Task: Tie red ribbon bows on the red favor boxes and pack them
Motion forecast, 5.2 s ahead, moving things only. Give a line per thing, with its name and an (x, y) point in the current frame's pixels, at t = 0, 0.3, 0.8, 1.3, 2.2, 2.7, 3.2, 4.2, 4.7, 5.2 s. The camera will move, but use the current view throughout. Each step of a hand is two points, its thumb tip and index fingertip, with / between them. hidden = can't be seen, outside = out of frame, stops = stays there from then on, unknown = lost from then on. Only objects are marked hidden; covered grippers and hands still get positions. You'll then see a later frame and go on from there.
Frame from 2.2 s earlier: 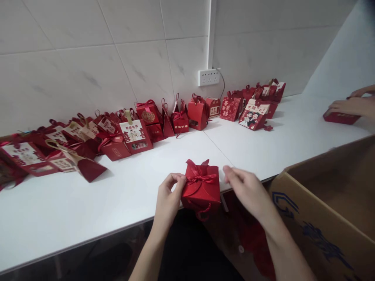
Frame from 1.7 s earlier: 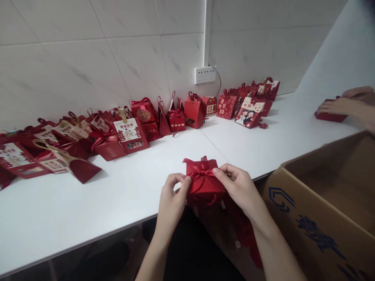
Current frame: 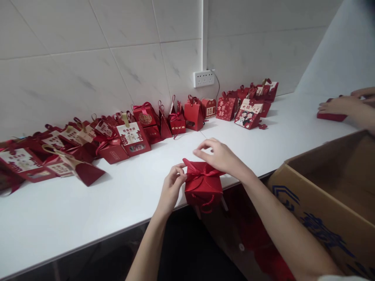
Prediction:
red favor box with red ribbon bow: (203, 183) (203, 183) (205, 181) (205, 180) (204, 181) (204, 181) (204, 181) (230, 161) stops
left hand: (187, 174)/(183, 180) (191, 173)/(187, 178) (191, 178)/(202, 177) (192, 177)/(204, 175) (186, 173)/(184, 182) (185, 174)/(185, 184) (185, 174)/(185, 184) (196, 173)/(193, 169) (213, 154)/(210, 166) (223, 160)/(222, 168)
right hand: (195, 153)/(199, 154) (187, 161)/(188, 163) (200, 148)/(202, 147) (205, 151)/(206, 151) (213, 166)/(220, 178) (219, 170)/(226, 182) (219, 171)/(227, 182) (238, 180)/(252, 163) (241, 167)/(249, 162) (253, 157)/(243, 155)

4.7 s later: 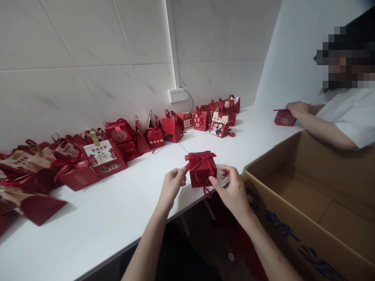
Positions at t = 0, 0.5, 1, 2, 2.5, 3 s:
red favor box with red ribbon bow: (202, 169) (202, 169) (203, 170) (203, 169) (203, 170) (221, 157)
left hand: (187, 167)/(185, 178) (195, 172)/(197, 179) (197, 160)/(203, 158) (194, 159)/(196, 151) (178, 157)/(184, 159) (180, 162)/(180, 161)
right hand: (212, 176)/(219, 170) (220, 166)/(213, 164) (219, 166)/(211, 161) (233, 174)/(229, 172) (205, 179)/(210, 151) (242, 151)/(216, 159)

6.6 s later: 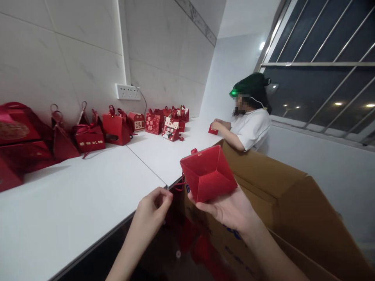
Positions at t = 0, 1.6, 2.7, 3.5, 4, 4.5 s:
red favor box with red ribbon bow: (208, 174) (231, 171) (204, 190) (219, 196) hidden hidden
left hand: (172, 193)/(172, 200) (182, 174)/(185, 170) (202, 180)/(200, 173) (201, 180)/(199, 173) (202, 179)/(200, 172) (186, 163)/(190, 169)
right hand: (218, 167)/(195, 174) (243, 166)/(228, 164) (206, 203)/(212, 182) (221, 209)/(224, 191) unknown

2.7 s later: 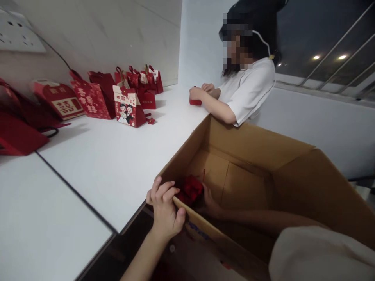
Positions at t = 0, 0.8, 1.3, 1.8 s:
red favor box with red ribbon bow: (191, 190) (210, 190) hidden hidden
left hand: (183, 208)/(180, 190) (182, 209)/(179, 190) (184, 206)/(180, 188) (148, 183)/(161, 184)
right hand: (196, 206)/(202, 178) (214, 207)/(216, 182) unknown

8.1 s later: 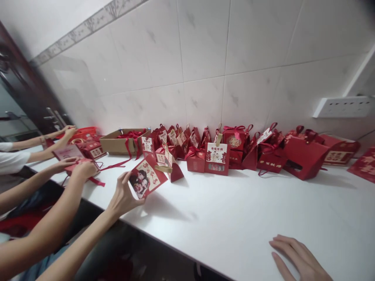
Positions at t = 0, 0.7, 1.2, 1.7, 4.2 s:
red gift bag with wedding couple picture: (146, 178) (154, 187) (215, 204) (167, 152) (146, 152)
left hand: (145, 194)/(131, 171) (134, 199)/(161, 189) (212, 227)/(206, 186) (180, 162)/(150, 154) (174, 169)/(158, 153)

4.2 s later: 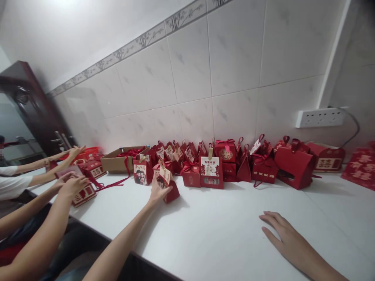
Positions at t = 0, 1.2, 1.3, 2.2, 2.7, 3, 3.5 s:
red triangular gift bag with cream flap and gold handle: (167, 186) (133, 179) stops
red favor box with cream label and crimson bow: (171, 166) (171, 166) (171, 166) (230, 212) (265, 239) stops
left hand: (169, 186)/(154, 170) (147, 196)/(131, 187) (156, 203)/(144, 189) unknown
right hand: (262, 226)/(257, 219) (261, 227)/(257, 219) (260, 226)/(255, 218) (262, 224)/(255, 216) (272, 213)/(267, 211) (286, 180)/(272, 194) (282, 193)/(266, 207)

